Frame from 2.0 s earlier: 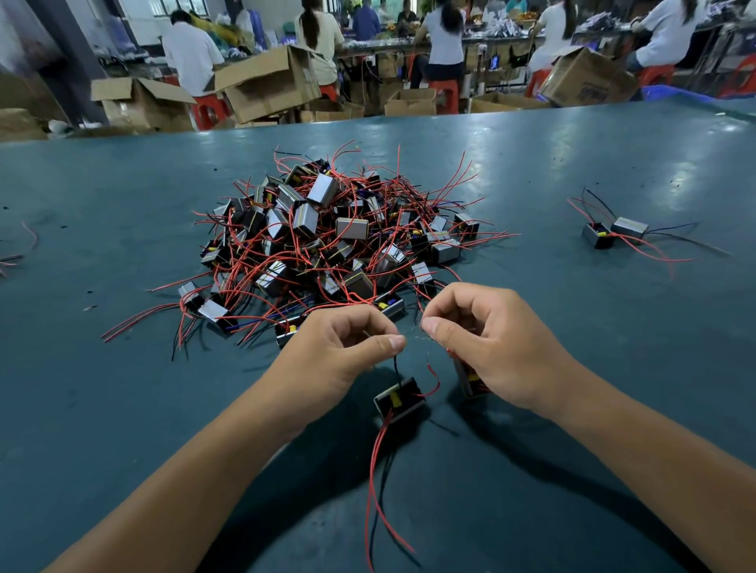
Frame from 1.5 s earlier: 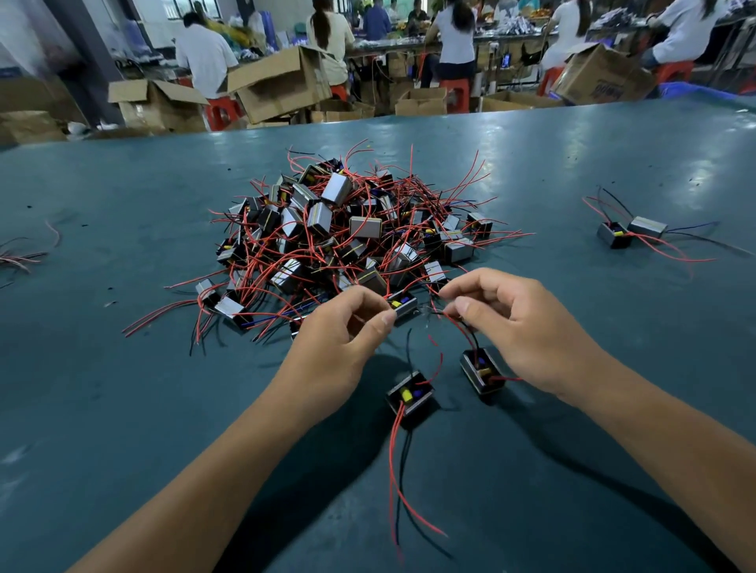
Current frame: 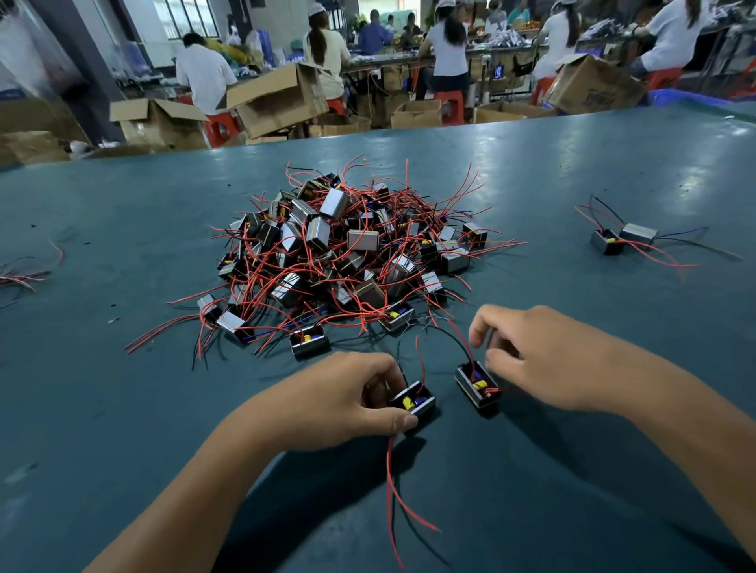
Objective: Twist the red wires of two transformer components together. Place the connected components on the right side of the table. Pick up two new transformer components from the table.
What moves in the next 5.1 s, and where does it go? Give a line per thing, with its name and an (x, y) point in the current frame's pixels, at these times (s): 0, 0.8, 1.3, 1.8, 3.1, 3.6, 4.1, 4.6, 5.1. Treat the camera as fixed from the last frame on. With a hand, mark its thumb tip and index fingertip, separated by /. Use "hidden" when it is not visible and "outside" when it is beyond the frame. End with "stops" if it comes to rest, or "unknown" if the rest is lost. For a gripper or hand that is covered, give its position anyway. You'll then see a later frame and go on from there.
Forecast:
small black transformer with red and black wires: (413, 403) (431, 395) (452, 395) (577, 254) (610, 223) stops
small black transformer with red and black wires: (477, 385) (452, 379) (466, 382) (588, 247) (624, 222) stops
small black transformer with red and black wires: (432, 287) (432, 287) (432, 287) (432, 287) (493, 273) (488, 279) (429, 336) (428, 343) (417, 350)
left hand: (419, 422)/(399, 400) (437, 423)/(404, 413) (435, 432)/(410, 414) (414, 379)/(397, 383) (371, 326)/(352, 279) (385, 326)/(390, 333) (420, 340)/(417, 324) (426, 344)/(410, 331) (412, 340)/(406, 341)
right hand: (483, 349)/(475, 347) (429, 382)/(454, 367) (431, 408)/(459, 364) (566, 266)/(588, 234) (493, 273)/(496, 285) (498, 283)/(478, 285) (432, 337)/(419, 333) (437, 333)/(422, 338) (430, 353)/(409, 347)

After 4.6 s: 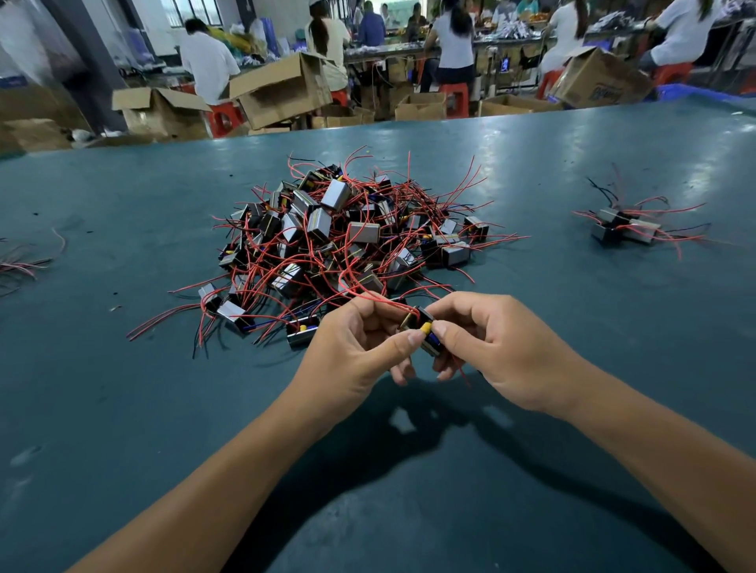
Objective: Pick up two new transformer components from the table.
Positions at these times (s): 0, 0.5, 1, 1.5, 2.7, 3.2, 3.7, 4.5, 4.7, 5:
small black transformer with red and black wires: (425, 333) (414, 340) (388, 328) (392, 337) (411, 350) (406, 337) (399, 342) (409, 369) (412, 366) (409, 379)
left hand: (423, 335)/(408, 322) (410, 331)/(404, 332) (385, 317)/(398, 313) (395, 334)/(405, 317) (417, 347)/(426, 336) (411, 333)/(411, 310) (423, 361)/(407, 335) (419, 386)/(418, 354) (417, 389)/(408, 357) (375, 338)/(363, 339)
right hand: (434, 325)/(419, 329) (428, 344)/(407, 338) (418, 345)/(409, 320) (436, 320)/(429, 310) (429, 328)/(436, 336) (427, 331)/(438, 348) (432, 354)/(441, 340) (440, 357)/(444, 364) (441, 355)/(445, 357) (432, 358)/(445, 364)

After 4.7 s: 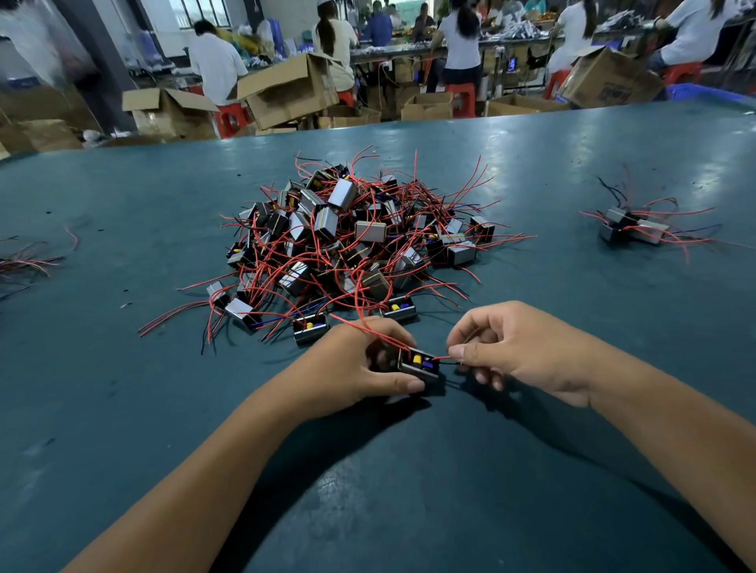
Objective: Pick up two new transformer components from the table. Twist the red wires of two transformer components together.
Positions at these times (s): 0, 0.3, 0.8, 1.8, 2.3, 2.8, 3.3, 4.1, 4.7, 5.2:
small black transformer with red and black wires: (418, 364) (415, 375) (402, 387) (391, 381) (384, 383) (376, 380) (359, 375) stops
small black transformer with red and black wires: (399, 310) (399, 310) (399, 310) (399, 310) (399, 310) (399, 310) (399, 310) (459, 319) (457, 342) (456, 344)
left hand: (422, 387)/(414, 355) (382, 335)/(369, 336) (419, 372)/(427, 373) (409, 364)/(417, 366) (400, 363)/(408, 364) (391, 357)/(396, 361) (369, 340)/(370, 344) (367, 326)/(360, 336) (375, 334)/(370, 330) (378, 345)/(381, 344)
right hand: (447, 353)/(451, 356) (438, 356)/(450, 362) (448, 358)/(444, 357) (450, 340)/(458, 350) (439, 361)/(448, 363) (468, 315)/(474, 323) (449, 320)/(454, 314) (447, 293)/(466, 312) (448, 350)/(441, 326) (431, 349)/(437, 337)

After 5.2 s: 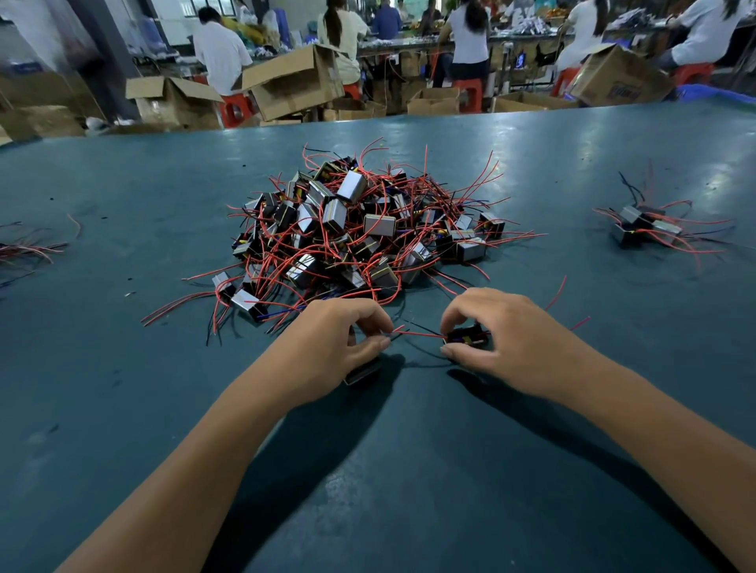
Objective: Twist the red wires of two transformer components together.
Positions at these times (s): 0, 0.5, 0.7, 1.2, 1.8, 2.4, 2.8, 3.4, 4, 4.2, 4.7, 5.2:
small black transformer with red and black wires: (361, 367) (358, 368) hidden hidden hidden (353, 365) (365, 367) (363, 349) (370, 353) hidden hidden hidden
small black transformer with red and black wires: (468, 340) (470, 346) (471, 347) (482, 351) (484, 354) (483, 349) (486, 345) (474, 358) stops
left hand: (387, 339)/(391, 338) (383, 321)/(388, 318) (413, 346)/(413, 325) (420, 347)/(401, 350) (412, 346)/(403, 351) (350, 305)/(366, 306) (370, 382)/(359, 369) (409, 343)/(407, 325) (420, 358)/(412, 329) (435, 377)/(428, 358) (430, 375)/(438, 372) (420, 370)/(425, 367)
right hand: (442, 345)/(447, 332) (461, 339)/(466, 339) (464, 338)/(469, 338) (461, 331)/(474, 338) (463, 342)/(475, 343) (482, 342)/(494, 340) (485, 337)/(496, 336) (469, 353)/(479, 351) (479, 350)/(494, 348) (479, 348)/(492, 347) (461, 346)/(477, 342) (481, 342)/(469, 354)

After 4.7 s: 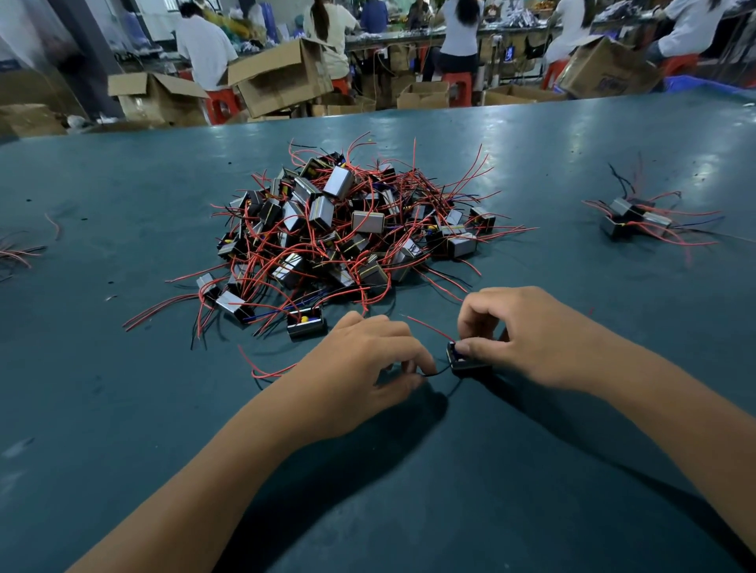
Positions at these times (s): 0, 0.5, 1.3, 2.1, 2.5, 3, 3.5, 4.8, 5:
small black transformer with red and black wires: (468, 358) (468, 357) (463, 357) (473, 380) (473, 381) (476, 390) (468, 378) hidden hidden
left hand: (420, 377)/(429, 373) (411, 372)/(415, 369) (410, 384)/(419, 378) (397, 385)/(407, 385) (400, 394)/(413, 395) (401, 405)/(410, 403) (400, 387)/(408, 387) (374, 321)/(377, 308) (384, 338)/(382, 324)
right hand: (452, 345)/(468, 341) (472, 341)/(460, 354) (454, 347)/(462, 349) (483, 392)/(488, 393) (481, 379)/(488, 381) (483, 402)/(480, 399) (454, 360)/(466, 354) (421, 346)/(428, 355) (427, 337)/(434, 347)

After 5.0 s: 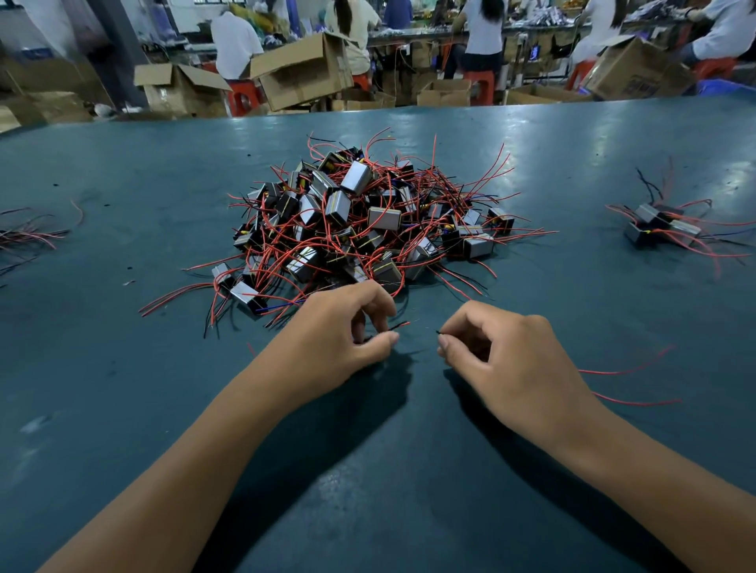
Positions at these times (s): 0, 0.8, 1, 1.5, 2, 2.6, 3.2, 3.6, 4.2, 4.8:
left hand: (397, 335)/(396, 321) (395, 332)/(392, 330) (404, 331)/(402, 331) (415, 333)/(411, 336) (414, 335)/(408, 334) (420, 341)/(416, 340) (428, 342)/(424, 344) (421, 317)/(419, 318) (416, 311)/(417, 333) (413, 318)/(416, 321)
right hand: (441, 337)/(448, 348) (437, 333)/(441, 341) (444, 325)/(447, 332) (446, 321)/(447, 330) (439, 327)/(440, 332) (436, 326)/(437, 326) (432, 327)/(436, 332) (431, 330)/(438, 336) (426, 335)/(433, 340) (424, 343)/(427, 347)

